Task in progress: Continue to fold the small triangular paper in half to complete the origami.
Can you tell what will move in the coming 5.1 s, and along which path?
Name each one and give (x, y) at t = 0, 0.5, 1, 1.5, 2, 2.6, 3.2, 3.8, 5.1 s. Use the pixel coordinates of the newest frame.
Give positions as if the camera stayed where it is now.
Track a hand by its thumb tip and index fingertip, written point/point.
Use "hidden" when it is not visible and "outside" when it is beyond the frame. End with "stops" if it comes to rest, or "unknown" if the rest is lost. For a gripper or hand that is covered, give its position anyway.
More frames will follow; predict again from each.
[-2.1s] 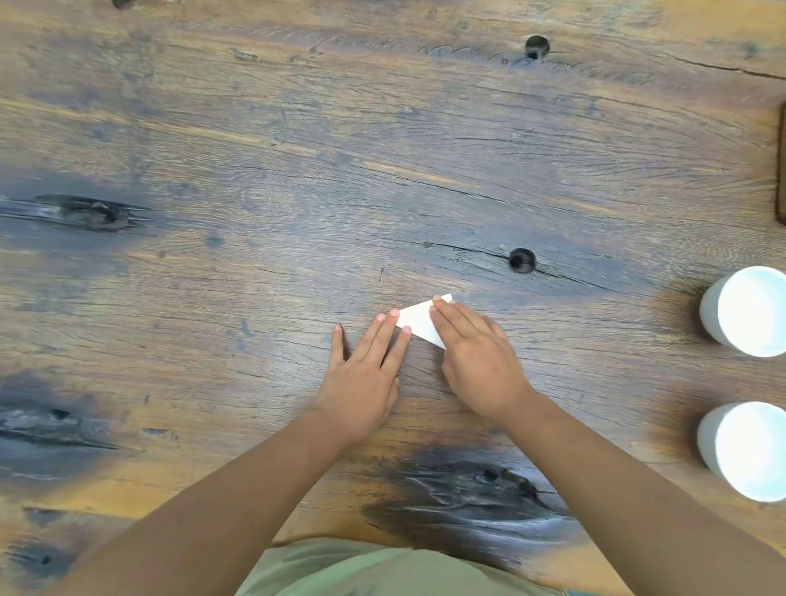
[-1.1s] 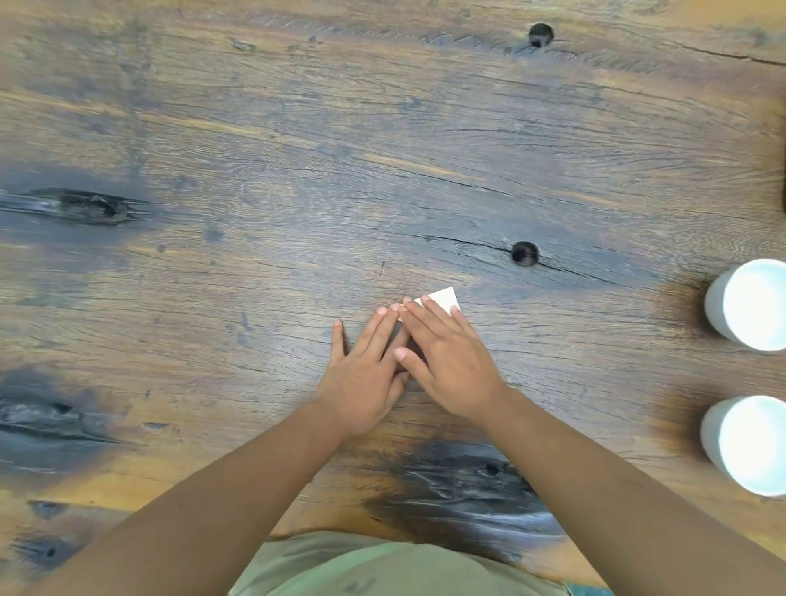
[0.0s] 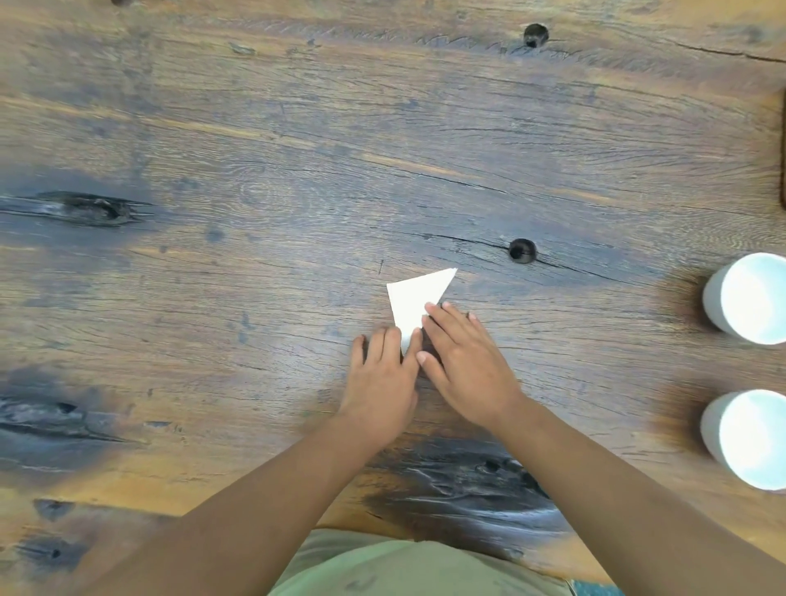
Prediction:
white folded paper triangle: (415, 301) (419, 296) (417, 297) (417, 296) (418, 297) (418, 295) (418, 293) (433, 320) (432, 323)
left hand: (411, 381)/(414, 328) (391, 351)/(410, 313) (384, 348)/(409, 315) (387, 347)/(413, 310) (395, 361)/(416, 310) (405, 368)/(415, 310) (402, 347)/(414, 309) (400, 360)/(404, 315) (427, 280)/(406, 246)
right hand: (421, 349)/(425, 314) (433, 342)/(425, 314) (427, 335)/(407, 287) (424, 338)/(413, 292) (443, 329)/(444, 277) (439, 351)/(429, 301) (449, 316)/(448, 271) (462, 386)/(469, 343) (440, 280)/(463, 242)

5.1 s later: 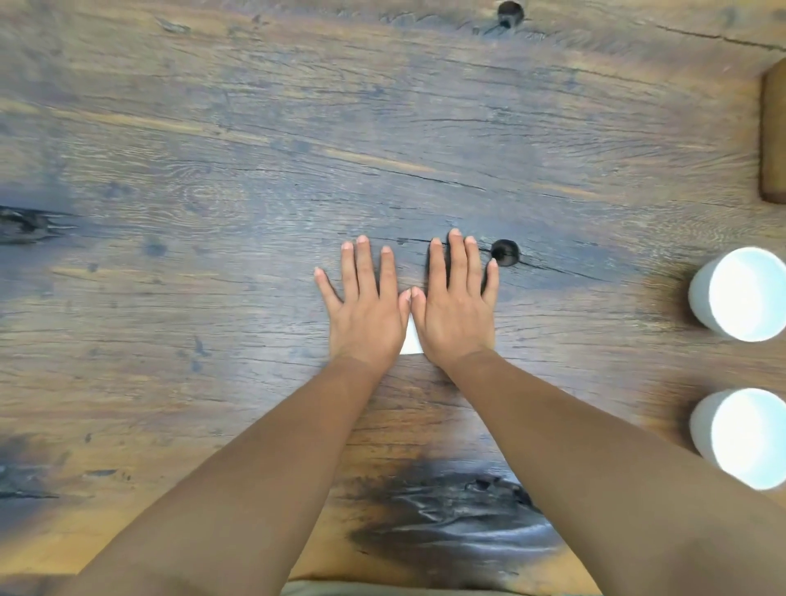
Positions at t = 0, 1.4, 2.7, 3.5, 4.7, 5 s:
white folded paper triangle: (413, 335) (401, 333) (456, 387) hidden hidden outside
left hand: (404, 289)/(380, 251) (382, 350)/(368, 332) (435, 378)/(448, 381) unknown
right hand: (419, 288)/(441, 245) (421, 328)/(435, 301) (486, 373)/(497, 367) unknown

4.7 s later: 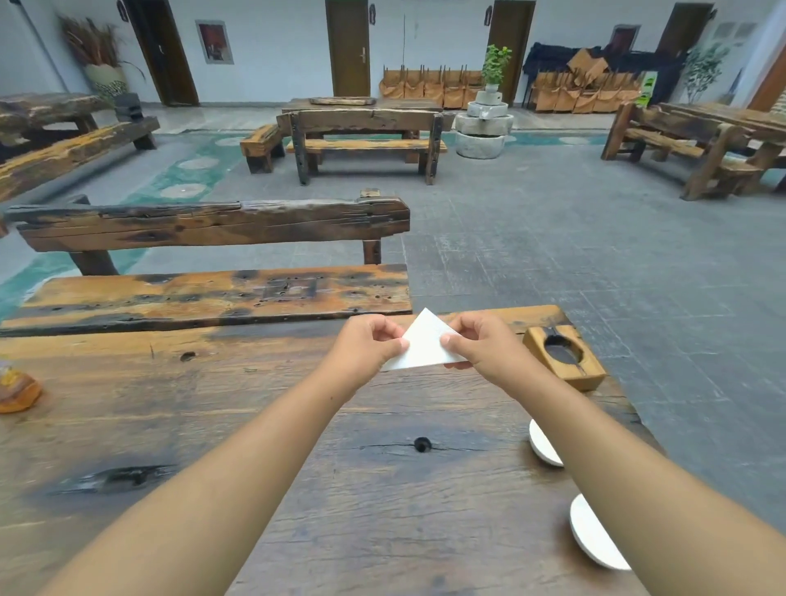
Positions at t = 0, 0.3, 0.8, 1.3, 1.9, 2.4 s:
white folded paper triangle: (425, 343) (488, 373) (511, 430) (503, 473) (501, 486) (500, 487)
left hand: (406, 343)/(403, 342) (468, 372)/(467, 370) (496, 430)/(495, 428) (488, 472)/(488, 468) (485, 483)/(484, 485) (481, 484)/(477, 484)
right hand: (443, 339)/(448, 347) (503, 373)/(507, 377) (525, 429)/(532, 436) (518, 474)/(522, 472) (517, 483)/(519, 484) (517, 482)/(520, 483)

